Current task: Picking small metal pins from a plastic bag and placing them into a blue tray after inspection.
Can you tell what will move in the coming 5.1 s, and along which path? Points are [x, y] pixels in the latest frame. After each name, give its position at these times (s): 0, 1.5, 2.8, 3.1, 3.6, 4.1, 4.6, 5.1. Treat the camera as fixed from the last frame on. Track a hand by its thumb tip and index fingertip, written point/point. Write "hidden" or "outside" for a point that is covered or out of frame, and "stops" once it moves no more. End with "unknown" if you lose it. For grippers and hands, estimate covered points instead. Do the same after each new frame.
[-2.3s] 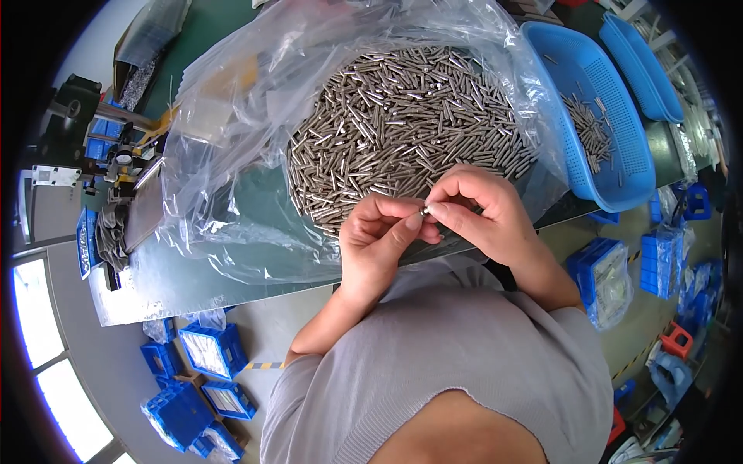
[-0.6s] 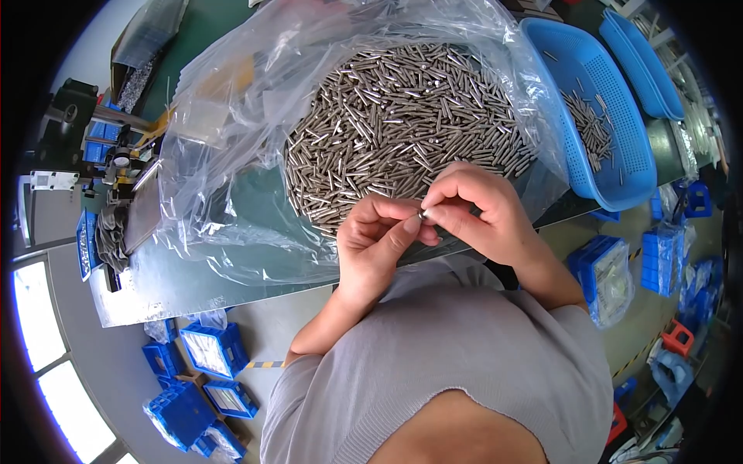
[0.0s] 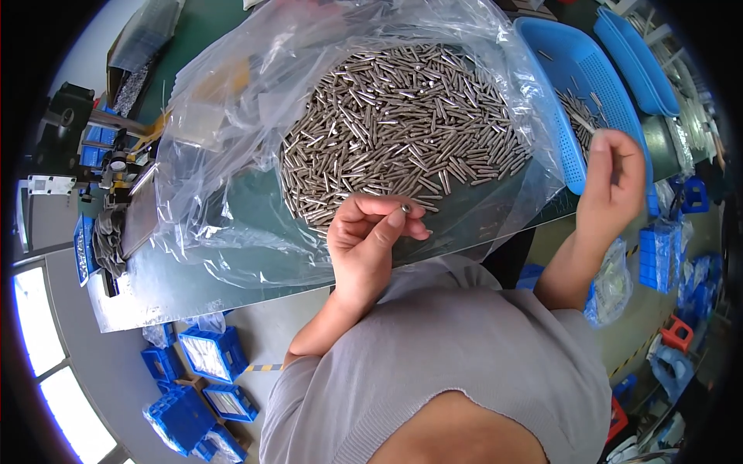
small metal ring gauge: [405, 208] [414, 216] [392, 203] [396, 206] [418, 218] [418, 218] [398, 211] [383, 205]
small metal pin: hidden hidden hidden [425, 207] [430, 214] [422, 216] [578, 127] hidden
left hand: [400, 214]/[400, 210] [404, 221]/[405, 212] [382, 210]/[383, 205] [387, 212]/[385, 205] [409, 224]/[408, 216] [411, 225]/[411, 218] [393, 217]/[394, 213] [371, 213]/[373, 204]
right hand: [587, 141]/[590, 138] [435, 205]/[443, 199] [534, 154]/[541, 142] [442, 212]/[442, 201] [443, 209]/[454, 203] [427, 217]/[437, 211] [581, 139]/[587, 137] [427, 208]/[425, 201]

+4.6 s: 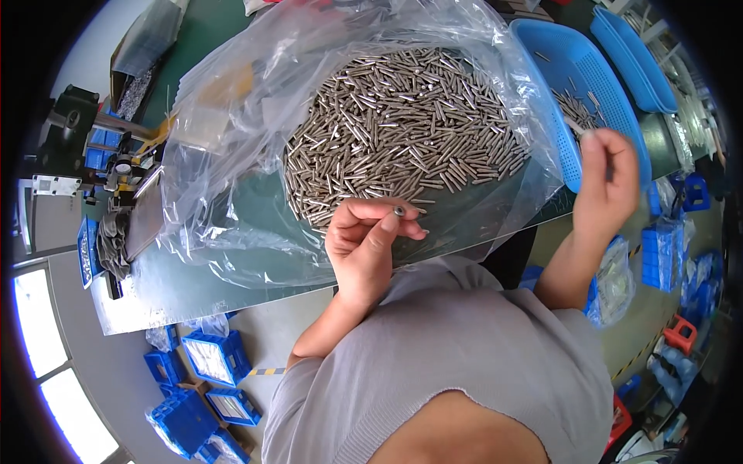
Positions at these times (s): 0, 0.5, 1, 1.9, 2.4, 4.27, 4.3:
small metal ring gauge: [399, 211] [385, 206] [387, 206] [401, 210] [406, 213] stops
small metal pin: hidden hidden [423, 202] [441, 189] [416, 206] hidden hidden
left hand: [394, 218]/[395, 213] [373, 214]/[375, 205] [378, 212]/[377, 206] [392, 215]/[393, 210] [398, 218]/[398, 213] stops
right hand: [577, 137]/[584, 135] [427, 209]/[425, 202] [447, 204]/[450, 199] [452, 194]/[453, 186] [432, 203]/[430, 197] [446, 196]/[453, 190] [444, 197]/[450, 192]

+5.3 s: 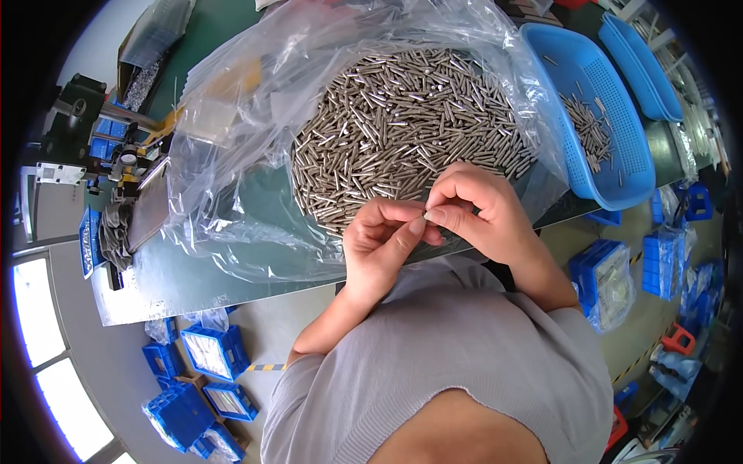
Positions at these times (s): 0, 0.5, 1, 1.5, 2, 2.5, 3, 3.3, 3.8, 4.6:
small metal pin: hidden hidden [430, 193] [433, 209] [429, 211] hidden hidden hidden hidden hidden
small metal pin: hidden hidden hidden hidden hidden hidden [446, 197] [438, 210] [434, 215] hidden
left hand: [415, 223]/[417, 215] [404, 215]/[404, 210] [403, 215]/[403, 210] [413, 219]/[412, 212] [418, 221]/[417, 214] unknown
right hand: [433, 213]/[441, 207] [585, 134]/[593, 125] [451, 194]/[448, 186] [449, 201]/[458, 195] [438, 207]/[447, 200] [529, 165]/[533, 151] [463, 194]/[468, 189] [458, 204]/[465, 200] [443, 213]/[450, 208] [459, 188]/[452, 180]

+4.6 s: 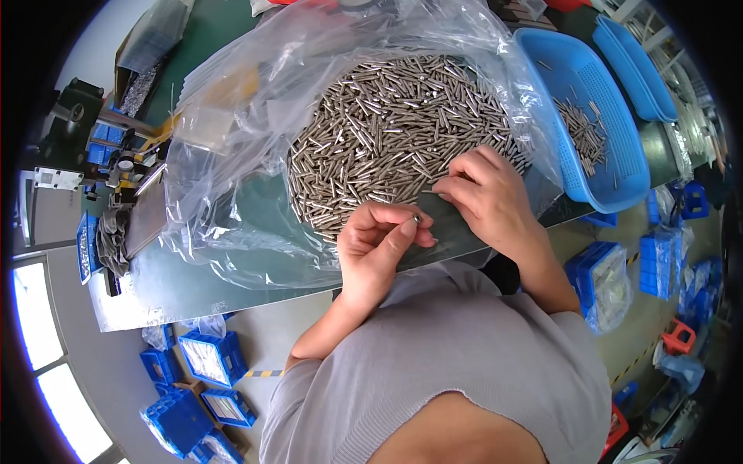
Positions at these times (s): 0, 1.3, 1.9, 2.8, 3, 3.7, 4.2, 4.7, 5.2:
small metal pin: [431, 191] [470, 193] hidden hidden hidden hidden hidden hidden hidden
right hand: [454, 194]/[447, 187] [497, 185]/[503, 180] [435, 193]/[442, 181] [441, 189]/[441, 184] [441, 192]/[444, 188] [438, 201]/[435, 198] [428, 214]/[430, 211] [602, 145]/[611, 138] [445, 196]/[448, 188]

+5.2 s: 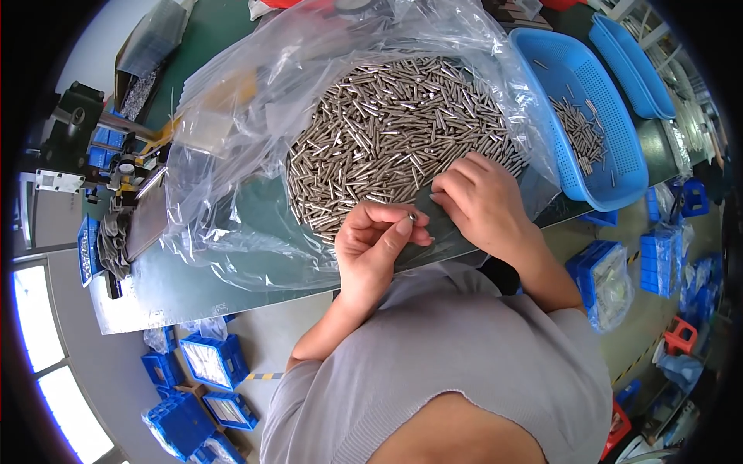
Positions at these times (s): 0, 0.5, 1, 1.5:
small metal pin: hidden [419, 217] [496, 164] hidden
right hand: [443, 197]/[446, 189] [430, 215]/[430, 210] [512, 171]/[517, 165] [449, 198]/[456, 187]

